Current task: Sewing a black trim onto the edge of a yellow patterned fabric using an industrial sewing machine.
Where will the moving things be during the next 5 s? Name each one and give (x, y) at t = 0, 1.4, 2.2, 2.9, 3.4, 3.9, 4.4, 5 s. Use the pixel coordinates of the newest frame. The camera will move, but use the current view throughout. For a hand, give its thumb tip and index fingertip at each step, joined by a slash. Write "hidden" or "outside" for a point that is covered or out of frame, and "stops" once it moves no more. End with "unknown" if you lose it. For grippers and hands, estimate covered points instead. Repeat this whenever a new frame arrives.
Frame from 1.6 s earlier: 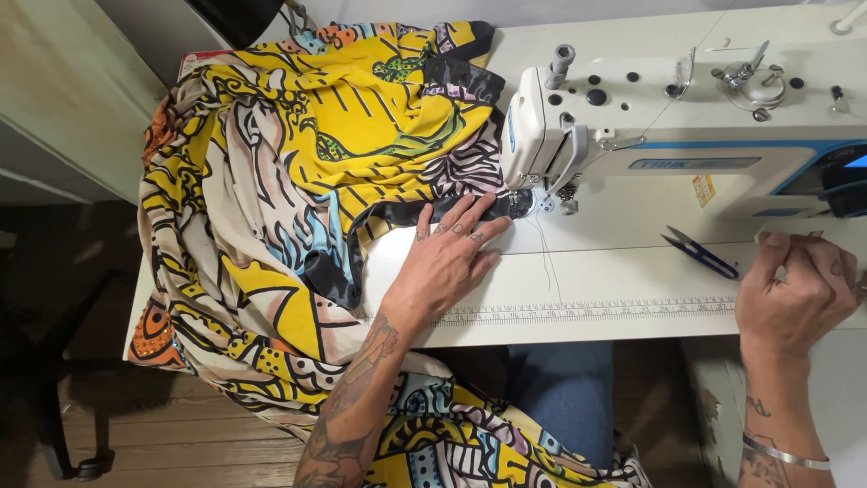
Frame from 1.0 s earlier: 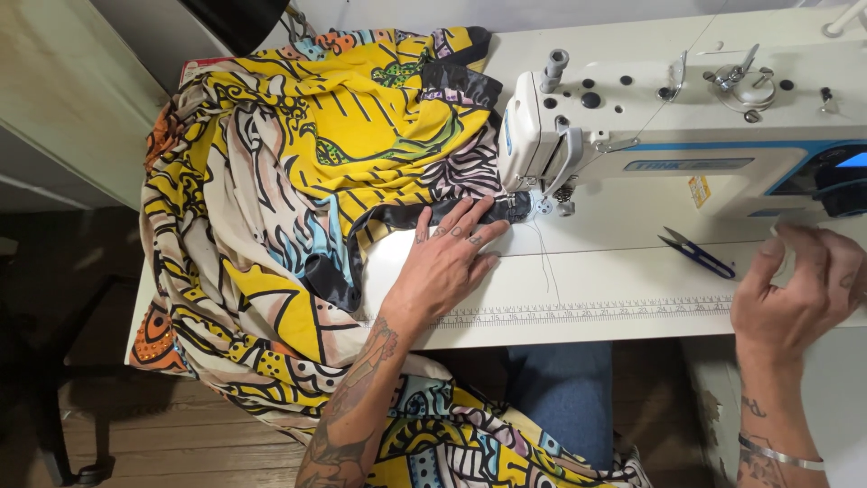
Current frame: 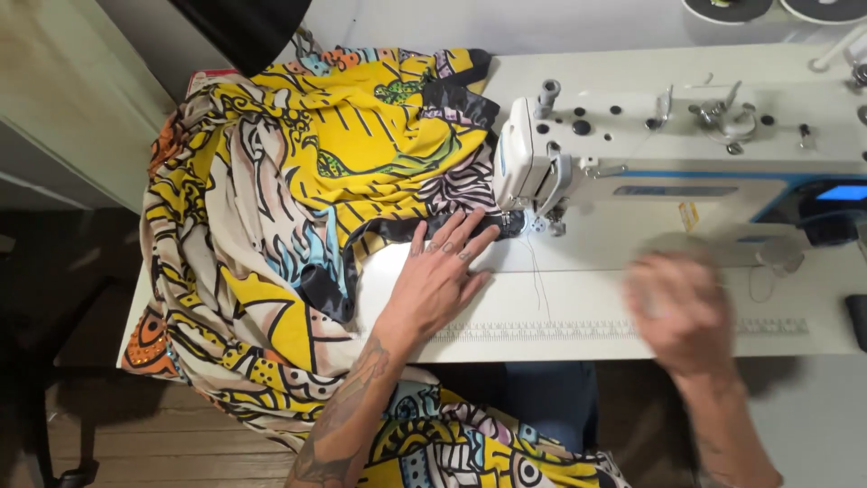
yellow patterned fabric with black trim: (301, 221) (310, 213) (307, 217) (308, 214) (313, 208) (327, 204) (334, 204) (318, 212)
left hand: (490, 275)/(496, 228) (504, 290)/(494, 243) (492, 258)/(509, 238) (507, 225)/(502, 238) (521, 225)/(516, 225) (511, 227)/(511, 226) (503, 243)/(523, 228) (480, 225)/(500, 210)
right hand: (634, 280)/(636, 275) (533, 263)/(532, 232) (507, 275)/(506, 236) (556, 224)/(568, 242) (547, 223)/(556, 229) (542, 199)/(536, 209) (551, 205)/(535, 219) (535, 261)/(514, 232)

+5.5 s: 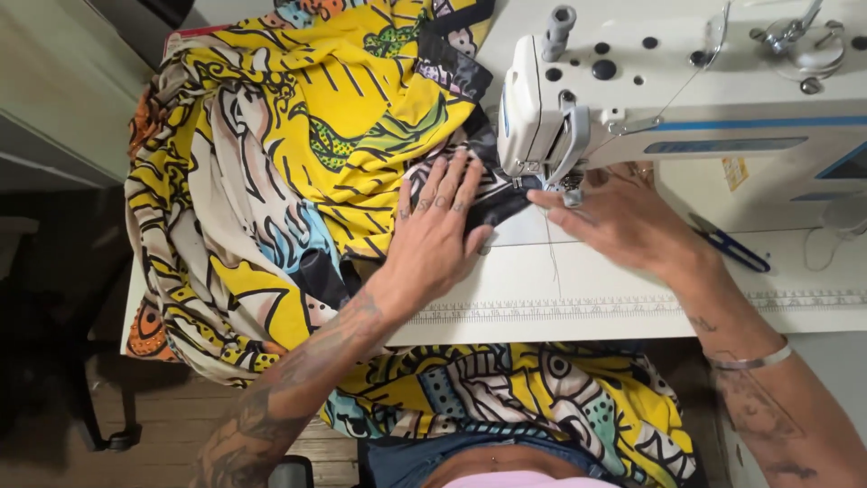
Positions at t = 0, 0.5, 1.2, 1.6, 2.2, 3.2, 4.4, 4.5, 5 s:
left hand: (489, 230)/(481, 162) (482, 292)/(479, 237) (491, 282)/(494, 228) (487, 236)/(503, 192) (474, 189)/(491, 154) (481, 202)/(483, 162) (497, 206)/(500, 175) stops
right hand: (553, 218)/(539, 200) (542, 241)/(527, 203) (531, 211)/(515, 186) (530, 192)/(537, 192) (536, 208)/(541, 200) (535, 331)/(503, 278) (497, 263)/(500, 227) (501, 268)/(501, 229) (524, 217)/(512, 199)

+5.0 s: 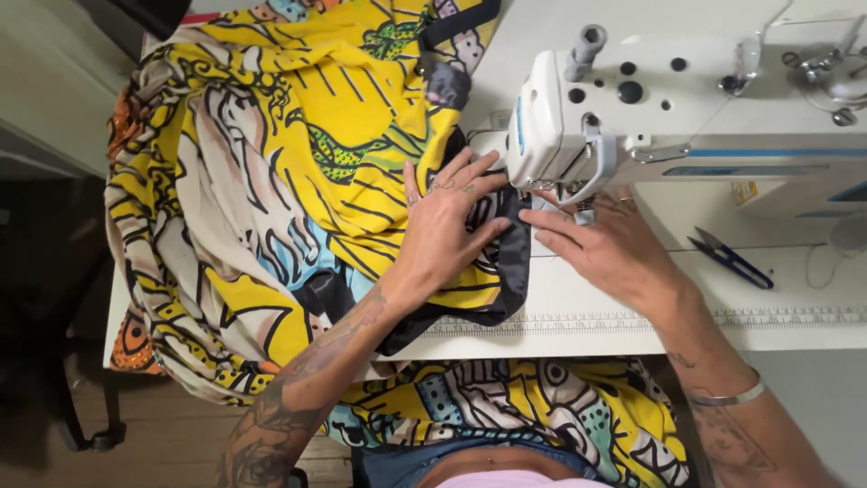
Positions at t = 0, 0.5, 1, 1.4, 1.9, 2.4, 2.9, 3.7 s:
left hand: (505, 226)/(507, 181) (491, 232)/(511, 204) (489, 240)/(508, 207) (489, 246)/(510, 214) (498, 242)/(516, 214) (498, 247)/(515, 220) (496, 245)/(523, 206) (475, 238)/(515, 206)
right hand: (533, 232)/(519, 211) (540, 266)/(525, 219) (543, 276)/(515, 210) (564, 296)/(521, 214) (574, 295)/(527, 221) (570, 261)/(544, 212) (546, 241)/(521, 203) (557, 253)/(534, 207)

